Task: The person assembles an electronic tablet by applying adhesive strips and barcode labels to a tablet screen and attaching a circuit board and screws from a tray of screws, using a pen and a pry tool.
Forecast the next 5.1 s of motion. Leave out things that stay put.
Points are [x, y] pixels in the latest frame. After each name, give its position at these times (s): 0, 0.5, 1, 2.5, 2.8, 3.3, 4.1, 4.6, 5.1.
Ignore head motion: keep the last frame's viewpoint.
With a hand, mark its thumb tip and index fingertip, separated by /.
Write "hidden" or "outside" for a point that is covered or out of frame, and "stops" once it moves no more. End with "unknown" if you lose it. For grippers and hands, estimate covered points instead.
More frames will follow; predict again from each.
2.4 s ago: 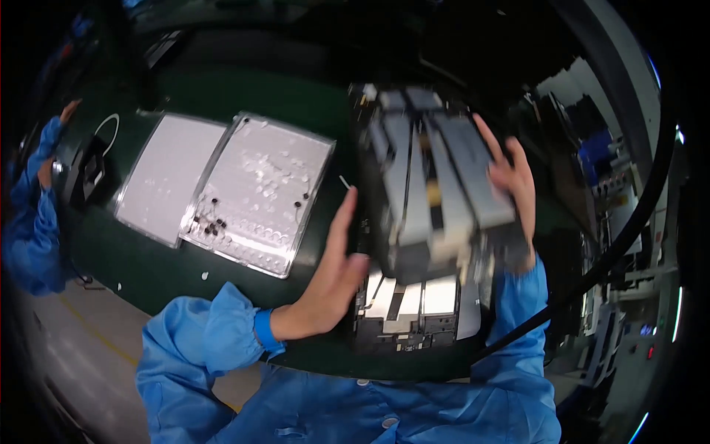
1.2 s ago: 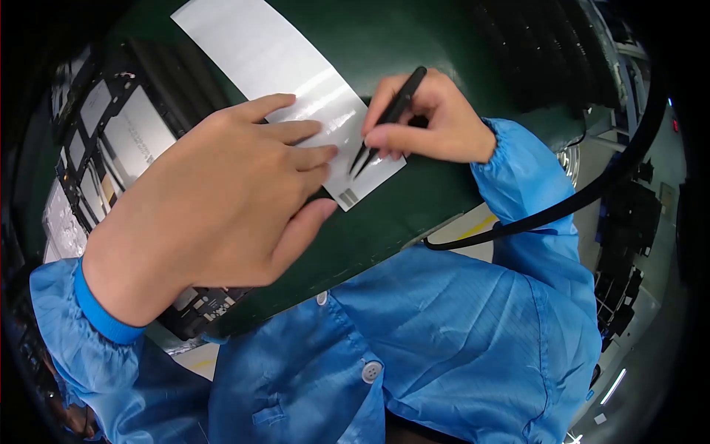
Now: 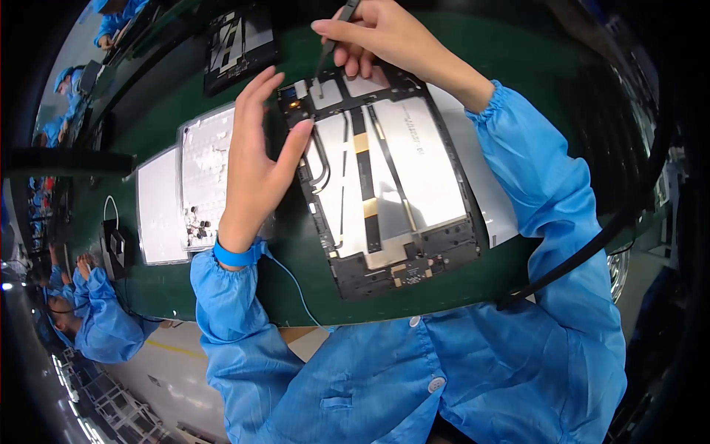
black tweezers: [336, 31] [321, 45] hidden [408, 33] [405, 35] [449, 26] [230, 100] [231, 114] [216, 118]
small grey adhesive strip: [319, 89] [302, 96] hidden hidden hidden hidden hidden hidden hidden
small grey adhesive strip: [481, 243] [481, 243] [481, 243] [380, 81] [384, 81] hidden hidden hidden hidden
left hand: [307, 122]/[284, 77] [297, 128]/[300, 102] [386, 139]/[402, 125] [355, 95]/[359, 82] [361, 96]/[366, 86] [295, 123]/[309, 85] [226, 147]/[218, 143] [210, 148]/[203, 143] [201, 146]/[206, 143]
right hand: [320, 26]/[335, 48] [301, 42]/[318, 60] [515, 78]/[502, 86] [393, 28]/[397, 45] [391, 22]/[396, 43] [421, 28]/[406, 19] [212, 121]/[219, 112] [215, 135]/[223, 132] [198, 131]/[207, 120]

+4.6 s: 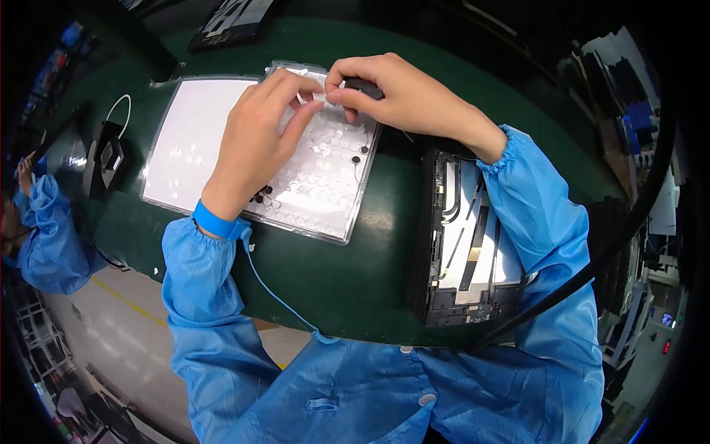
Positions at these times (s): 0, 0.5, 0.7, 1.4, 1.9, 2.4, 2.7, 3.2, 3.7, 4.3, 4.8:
open tablet assembly with silver panel: [472, 239] [472, 239] [472, 239] [472, 239] [472, 239] [472, 239] [472, 239] [472, 239] [472, 239] [472, 239] [492, 198]
black tweezers: [361, 87] [353, 82] [348, 88] [344, 90] [493, 87] [560, 157] [537, 141] [518, 133] [512, 134] [538, 164] [571, 186]
small black round component with wire: [319, 98] [312, 87] [307, 86] [285, 70] [422, 92] [536, 145] [516, 131] [493, 151] [486, 155] [505, 162] hidden
left hand: [315, 106]/[311, 97] [309, 99]/[312, 98] [307, 95]/[309, 92] [279, 80]/[279, 77] [410, 91]/[406, 96] [522, 145]/[546, 137] [502, 127]/[510, 126] [492, 161]/[496, 155] [491, 166]/[494, 157] [492, 157]/[498, 129] [409, 198]/[393, 147]
right hand: [333, 97]/[335, 98] [325, 82]/[337, 76] [320, 87]/[332, 80] [328, 100]/[323, 93] [446, 99]/[443, 82] [548, 157]/[537, 155] [526, 141]/[524, 137] [498, 148]/[506, 122] [492, 156]/[497, 120] [514, 178]/[532, 153] [543, 197]/[567, 173]

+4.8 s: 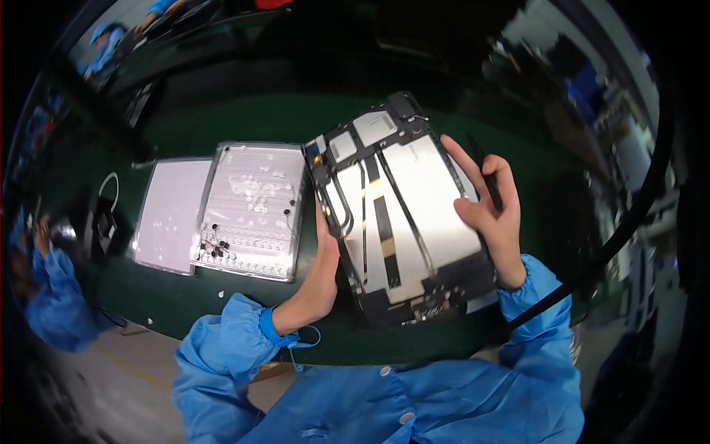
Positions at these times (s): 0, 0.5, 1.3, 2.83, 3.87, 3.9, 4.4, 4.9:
open tablet assembly with silver panel: [397, 211] [355, 93] [239, 94] stops
black tweezers: [486, 175] [396, 69] [490, 207] hidden hidden hidden hidden hidden
glossy white backing sheet: [468, 194] [468, 194] [468, 194] [494, 174] hidden hidden hidden hidden
left hand: [334, 230]/[324, 192] [383, 253]/[353, 192] [330, 229]/[319, 186] [489, 170]/[496, 155] [182, 354]/[185, 350] [170, 352]/[176, 348] [352, 241]/[338, 197] [360, 235]/[342, 193]
right hand: [459, 196]/[480, 165] [381, 69]/[389, 64] [475, 231]/[483, 202] [545, 186]/[531, 178] [529, 223]/[513, 213] [526, 221]/[511, 211] [623, 172]/[612, 159] unknown

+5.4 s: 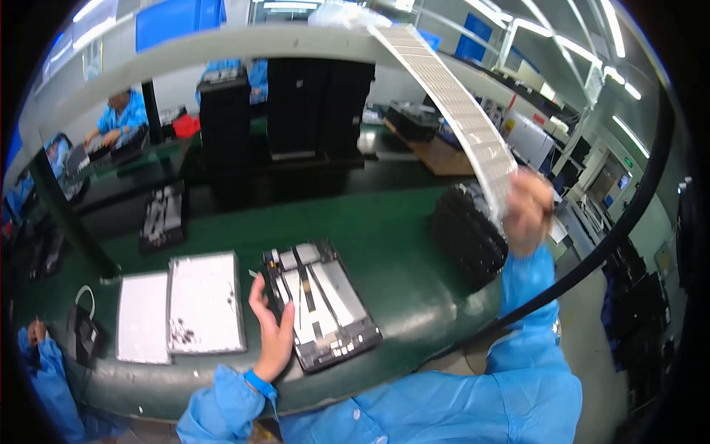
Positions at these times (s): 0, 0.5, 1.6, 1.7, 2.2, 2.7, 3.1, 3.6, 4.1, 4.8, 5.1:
black tweezers: [435, 181] [436, 315] [426, 337] [425, 337] [431, 339] [439, 361] [441, 360] [452, 357] [454, 360] [439, 317] [436, 325]
sheet of grey adhesive strips: [455, 111] [391, 280] [380, 316] [380, 317] [381, 317] [386, 315] [388, 312] [389, 312] [391, 312] [399, 311] [400, 317]
left hand: [289, 306]/[259, 278] [388, 365]/[396, 351] [392, 371]/[398, 363] [391, 372]/[398, 363] [388, 372]/[397, 362] [395, 367]/[400, 357] [399, 363]/[402, 355] [402, 361]/[403, 355] [405, 357]/[403, 353] [419, 360]/[416, 345] [413, 366]/[416, 353]
right hand: [501, 184]/[506, 184] [421, 340]/[415, 319] [412, 365]/[415, 356] [412, 364]/[415, 356] [411, 367]/[412, 357] [413, 362]/[415, 349] [414, 361]/[415, 349] [421, 354]/[421, 350] [422, 353]/[421, 348] [423, 349]/[421, 347] [423, 359]/[420, 354]

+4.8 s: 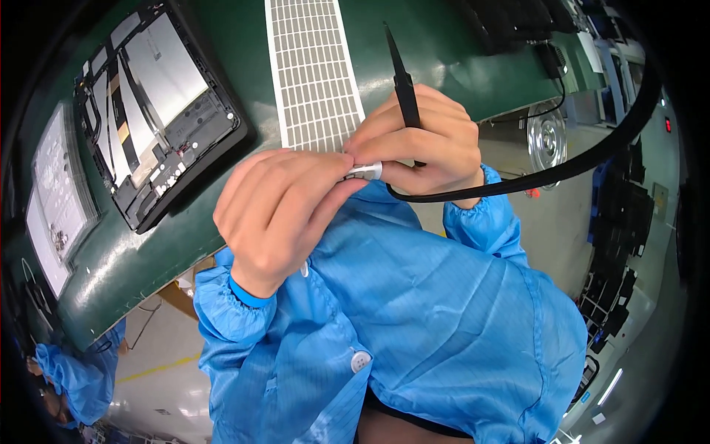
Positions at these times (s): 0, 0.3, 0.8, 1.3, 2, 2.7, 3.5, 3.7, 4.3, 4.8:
black tweezers: [405, 91] [395, 107] [382, 114] [375, 112] [369, 86] outside [423, 4] [422, 8] outside outside
sheet of grey adhesive strips: [314, 72] [316, 86] [317, 94] [318, 99] [314, 66] outside stops
small grey adhesive strip: hidden hidden hidden hidden hidden hidden [373, 42] [373, 42] [388, 8] [133, 9]
left hand: [355, 182]/[340, 157] [341, 193]/[338, 175] [328, 206]/[339, 193] [332, 208]/[341, 213] [313, 219]/[318, 208] [138, 86]/[157, 66] [280, 23]/[300, 20] [284, 23]/[303, 20] [285, 108]/[314, 70] [115, 68]/[105, 40]
right hand: [367, 156]/[358, 157] [365, 178]/[350, 175] [357, 186]/[348, 179] [353, 189]/[343, 181] [359, 131]/[345, 126] outside [402, 17]/[390, 12] [401, 19]/[394, 15] outside unknown

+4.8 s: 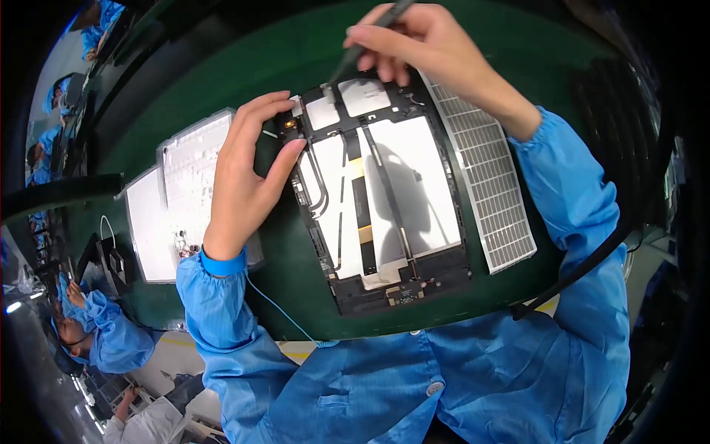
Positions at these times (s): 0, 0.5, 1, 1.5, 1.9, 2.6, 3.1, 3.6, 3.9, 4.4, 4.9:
black tweezers: [366, 39] [335, 60] [470, 107] [546, 231] [557, 194] [369, 52] [366, 59] hidden hidden hidden [201, 128]
small black round component with wire: hidden hidden hidden hidden hidden hidden hidden hidden [197, 245] [205, 227] [189, 151]
small grey adhesive strip: [328, 93] [305, 112] hidden hidden hidden hidden hidden hidden hidden hidden hidden
small grey adhesive strip: hidden hidden hidden [499, 249] [517, 216] [355, 76] [358, 78] hidden hidden hidden hidden
left hand: [298, 142]/[291, 107] [303, 148]/[308, 124] [361, 158]/[370, 131] [449, 269]/[470, 232] [449, 271]/[465, 234] [324, 118]/[339, 91] [328, 116]/[357, 91] [190, 206]/[189, 183] [195, 255]/[188, 242] [197, 230]/[192, 222] [190, 155]/[180, 140]
right hand: [366, 32]/[360, 46] [323, 52]/[330, 70] [504, 93]/[492, 91] [532, 240]/[531, 228] [549, 187]/[541, 185] [379, 26]/[377, 41] [380, 28]/[377, 38] [425, 9]/[416, 13] [467, 18]/[452, 11] outside [189, 151]/[198, 138]

